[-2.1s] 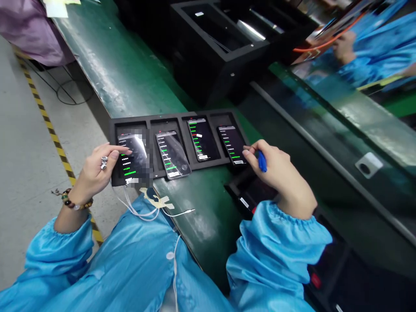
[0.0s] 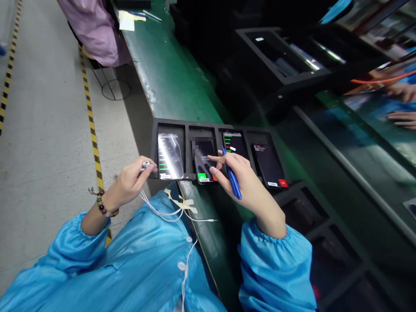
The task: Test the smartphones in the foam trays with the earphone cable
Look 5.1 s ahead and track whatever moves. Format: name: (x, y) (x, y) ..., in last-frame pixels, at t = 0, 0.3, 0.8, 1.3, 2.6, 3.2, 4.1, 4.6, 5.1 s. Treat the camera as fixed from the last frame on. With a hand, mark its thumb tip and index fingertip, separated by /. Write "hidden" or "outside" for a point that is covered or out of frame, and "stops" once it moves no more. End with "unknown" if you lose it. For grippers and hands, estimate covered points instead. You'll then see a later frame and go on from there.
blue pen: (233, 179) (185, 145) (175, 142) (178, 141) (211, 144) (218, 146) (294, 164) (289, 183) (289, 185)
black foam tray: (218, 154) (218, 154) (218, 154) (218, 154) (218, 154) (218, 154) (209, 143) (207, 139) (207, 139)
black smartphone: (170, 156) (170, 156) (171, 158) (172, 157) (160, 118) stops
black smartphone: (205, 159) (205, 159) (205, 159) (205, 159) (206, 162) (206, 160) (187, 135) stops
white charging cable: (151, 206) (158, 220) (169, 200) (171, 203) (175, 196) (175, 196) (175, 196) (138, 169) (139, 167)
white charging cable: (159, 213) (165, 222) (174, 215) (175, 213) (205, 194) (194, 226) (146, 176) stops
left hand: (154, 166)/(156, 167) (167, 189)/(168, 194) (176, 184)/(170, 190) (176, 179)/(167, 187) (220, 188)/(212, 197) (222, 188)/(213, 189) (184, 167)/(183, 166) (133, 154)/(132, 150) unknown
right hand: (211, 168)/(217, 172) (171, 143)/(175, 142) (163, 138)/(167, 137) (166, 138)/(170, 137) (199, 136)/(201, 138) (207, 138)/(211, 138) (274, 152)/(282, 166) (262, 166)/(273, 181) (263, 174)/(272, 183)

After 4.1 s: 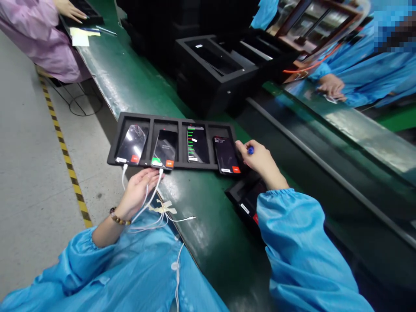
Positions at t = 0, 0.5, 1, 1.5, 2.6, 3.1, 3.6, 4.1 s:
blue pen: (250, 150) (247, 167) (248, 169) (250, 169) (223, 147) (225, 147) (242, 171) (253, 177)
black smartphone: (226, 154) (226, 154) (226, 154) (226, 154) (214, 162) stops
white charging cable: (124, 184) (106, 184) stops
white charging cable: hidden hidden hidden hidden (176, 239) (184, 240) (187, 237) (187, 237)
left hand: (156, 172)/(156, 171) (100, 170)/(101, 166) unknown
right hand: (233, 142)/(242, 153) (224, 157)/(236, 168) (227, 163)/(236, 170) (228, 163)/(236, 169) (208, 139)/(214, 144) (210, 143)/(217, 145) (215, 159)/(224, 162) (227, 165)/(228, 162)

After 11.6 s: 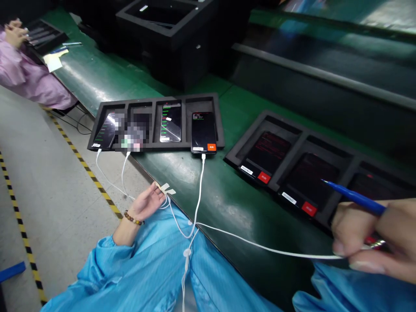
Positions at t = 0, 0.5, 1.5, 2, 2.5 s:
blue pen: hidden (263, 172) (246, 152) (244, 150) (251, 151)
left hand: (160, 183)/(156, 187) (165, 182)/(163, 186) (146, 183)/(148, 178) unknown

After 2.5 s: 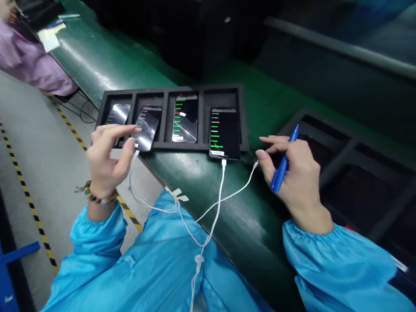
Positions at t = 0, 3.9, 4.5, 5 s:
blue pen: (285, 161) (250, 141) stops
white earphone cable: (228, 198) (238, 191) (226, 199) (225, 200)
left hand: (136, 142)/(139, 131) (265, 241)/(218, 245) (105, 138)/(95, 128) (94, 135)/(92, 139)
right hand: (254, 153)/(262, 157) (235, 142)/(236, 138) stops

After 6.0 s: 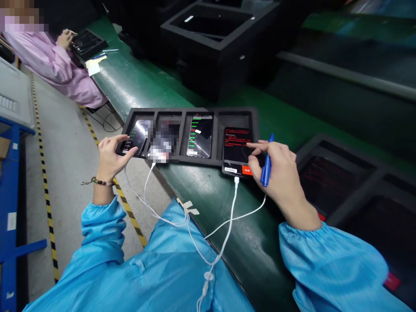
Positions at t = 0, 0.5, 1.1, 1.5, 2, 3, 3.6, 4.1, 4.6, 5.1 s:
blue pen: (267, 163) (267, 162) (342, 222) (290, 274) (315, 307) (273, 149) outside outside (410, 269) outside
white earphone cable: (239, 217) (240, 217) (244, 219) (243, 222) (243, 218) (250, 231) (259, 234) (246, 220) (246, 221) (251, 220)
left hand: (136, 148)/(129, 140) (132, 149)/(125, 139) (208, 200)/(215, 201) (263, 213)/(259, 209) (296, 203)/(284, 188) (295, 240)/(271, 242) (297, 243)/(286, 242) (285, 231)/(273, 231) (286, 231)/(273, 231) (289, 231)/(275, 231)
right hand: (250, 159)/(253, 158) (250, 159)/(252, 157) (323, 201)/(314, 191) (276, 259)/(270, 244) outside/(313, 280) (282, 150)/(272, 144) outside (350, 220)/(377, 246) (340, 222)/(367, 244) (407, 221)/outside

